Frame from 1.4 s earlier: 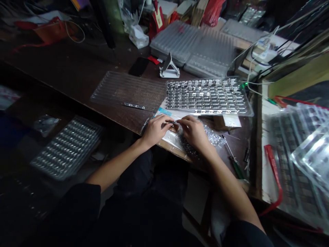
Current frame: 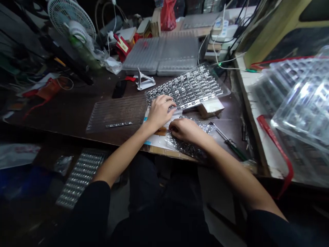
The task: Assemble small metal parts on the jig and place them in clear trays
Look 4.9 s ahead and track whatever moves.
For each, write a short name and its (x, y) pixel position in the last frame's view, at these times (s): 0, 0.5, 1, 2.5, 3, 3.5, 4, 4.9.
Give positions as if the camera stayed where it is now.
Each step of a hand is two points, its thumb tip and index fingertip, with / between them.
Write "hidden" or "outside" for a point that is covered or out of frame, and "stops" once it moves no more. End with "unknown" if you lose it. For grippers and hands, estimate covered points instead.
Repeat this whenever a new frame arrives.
small shiny metal part: (172, 108) (153, 120) (157, 130) (160, 128) (143, 129) (137, 121) (128, 123) (126, 124)
left hand: (174, 109)/(175, 108) (155, 118)/(158, 117) (158, 131)/(157, 130) (162, 130)/(162, 129) (145, 129)/(143, 123) (136, 122)/(137, 121) (127, 123)/(128, 122) (168, 103)/(170, 103)
right hand: (173, 130)/(170, 130) (174, 127)/(166, 129) (169, 129)/(163, 131) (171, 123)/(169, 123) (159, 133)/(158, 134) (161, 132)/(162, 130) (170, 129)/(170, 128) (157, 131)/(156, 130)

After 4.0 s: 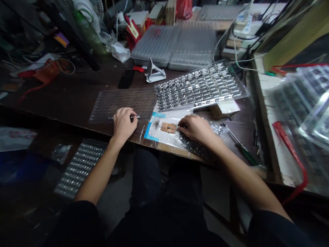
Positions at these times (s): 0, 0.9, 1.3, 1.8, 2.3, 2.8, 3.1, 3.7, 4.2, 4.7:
small shiny metal part: hidden hidden hidden (199, 101) (190, 99) (161, 123) (165, 127) (165, 127) (165, 128) (160, 126)
left hand: (135, 117)/(136, 116) (182, 99)/(184, 99) (189, 99)/(191, 99) (200, 103)/(199, 100) (189, 99)/(189, 98) (163, 123)/(163, 121) (166, 126)/(166, 125) (167, 127)/(167, 126) (167, 129)/(167, 128) (162, 126)/(162, 124)
right hand: (180, 127)/(180, 126) (167, 128)/(165, 126) (165, 129)/(162, 126) (167, 129)/(165, 129) (169, 131)/(164, 129) (169, 129)/(165, 127) (184, 126)/(183, 126) (183, 131)/(182, 130) (183, 126)/(183, 127) (168, 130)/(166, 130)

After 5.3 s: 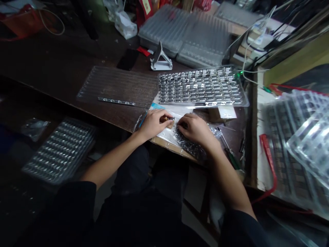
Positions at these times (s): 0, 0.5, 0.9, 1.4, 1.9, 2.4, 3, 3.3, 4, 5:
small shiny metal part: (171, 119) (172, 120) (170, 119) (154, 113) (141, 101) (138, 102) (135, 104) stops
small shiny metal part: hidden hidden hidden hidden hidden hidden (214, 96) (166, 109) (165, 120) (157, 121)
left hand: (172, 120)/(172, 118) (173, 121)/(171, 120) (171, 122)/(170, 121) (155, 114)/(154, 108) (143, 101)/(143, 102) (163, 96)/(165, 96) (210, 98)/(211, 97) (166, 110)/(168, 109) (165, 120)/(167, 119) (161, 121)/(161, 118)
right hand: (180, 125)/(178, 126) (183, 120)/(179, 120) (184, 118)/(181, 119) (167, 123)/(165, 122) (182, 120)/(178, 116) (186, 124)/(181, 126) (187, 122)/(176, 120) (180, 122)/(174, 121) (177, 121)/(170, 123) (167, 124)/(164, 126)

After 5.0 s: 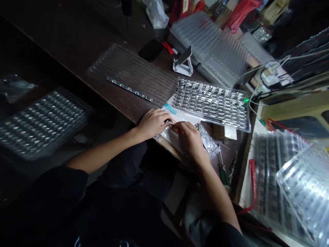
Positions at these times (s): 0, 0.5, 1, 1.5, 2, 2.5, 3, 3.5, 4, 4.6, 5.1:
small shiny metal part: (169, 123) (181, 125) (178, 126) (170, 118) (157, 101) (155, 96) (154, 100) stops
small shiny metal part: hidden hidden hidden hidden hidden hidden (226, 115) (220, 115) (177, 123) (176, 123) (174, 116)
left hand: (171, 123)/(172, 121) (183, 127)/(181, 125) (182, 127)/(179, 126) (175, 119)/(174, 117) (160, 102)/(161, 101) (160, 98)/(165, 97) (225, 117)/(227, 116) (218, 115)/(222, 116) (179, 124)/(177, 122) (179, 123)/(177, 122) (177, 119)/(176, 115)
right hand: (176, 128)/(172, 129) (188, 133)/(187, 131) (193, 132)/(190, 131) (182, 126)/(176, 126) (176, 130)/(170, 127) (187, 133)/(185, 131) (191, 131)/(187, 131) (192, 128)/(187, 125) (188, 126)/(183, 124) (186, 127)/(181, 126) (177, 125)/(173, 124)

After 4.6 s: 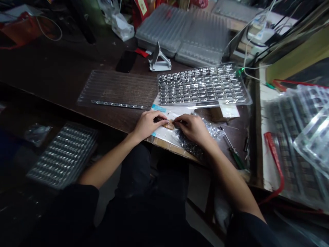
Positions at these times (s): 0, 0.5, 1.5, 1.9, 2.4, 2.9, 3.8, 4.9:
small shiny metal part: (166, 121) (160, 115) (165, 121) (165, 122) (157, 115) (170, 119) (171, 121) (165, 116)
left hand: (168, 120)/(167, 119) (164, 117)/(163, 114) (166, 122)/(167, 119) (167, 124)/(168, 121) (160, 116)/(162, 114) (170, 119)/(171, 118) (171, 121)/(172, 122) (165, 117)/(167, 114)
right hand: (177, 122)/(173, 122) (168, 123)/(165, 123) (173, 119)/(172, 121) (173, 122)/(173, 123) (168, 123)/(165, 123) (181, 126)/(179, 123) (189, 155)/(183, 143) (188, 127)/(185, 123)

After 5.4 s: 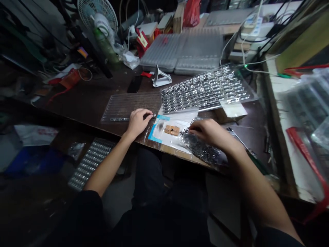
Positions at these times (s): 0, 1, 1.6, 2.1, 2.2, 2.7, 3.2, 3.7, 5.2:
small shiny metal part: (152, 115) (143, 120) stops
small shiny metal part: hidden (234, 89) (174, 115) (166, 126) (166, 127) (169, 130) (170, 130) (163, 124) (175, 129)
left hand: (151, 115)/(152, 114) (235, 99)/(233, 97) (173, 114)/(179, 113) (168, 127)/(168, 125) (168, 128)/(168, 125) (171, 130)/(170, 129) (171, 131)/(171, 130) (166, 125)/(167, 124) (176, 130)/(175, 129)
right hand: (189, 131)/(187, 133) (187, 127)/(182, 125) (185, 129)/(181, 129) (170, 133)/(169, 132) (173, 132)/(171, 131) (185, 133)/(184, 133) (182, 128)/(178, 129) (174, 130)/(170, 131) (184, 126)/(180, 127)

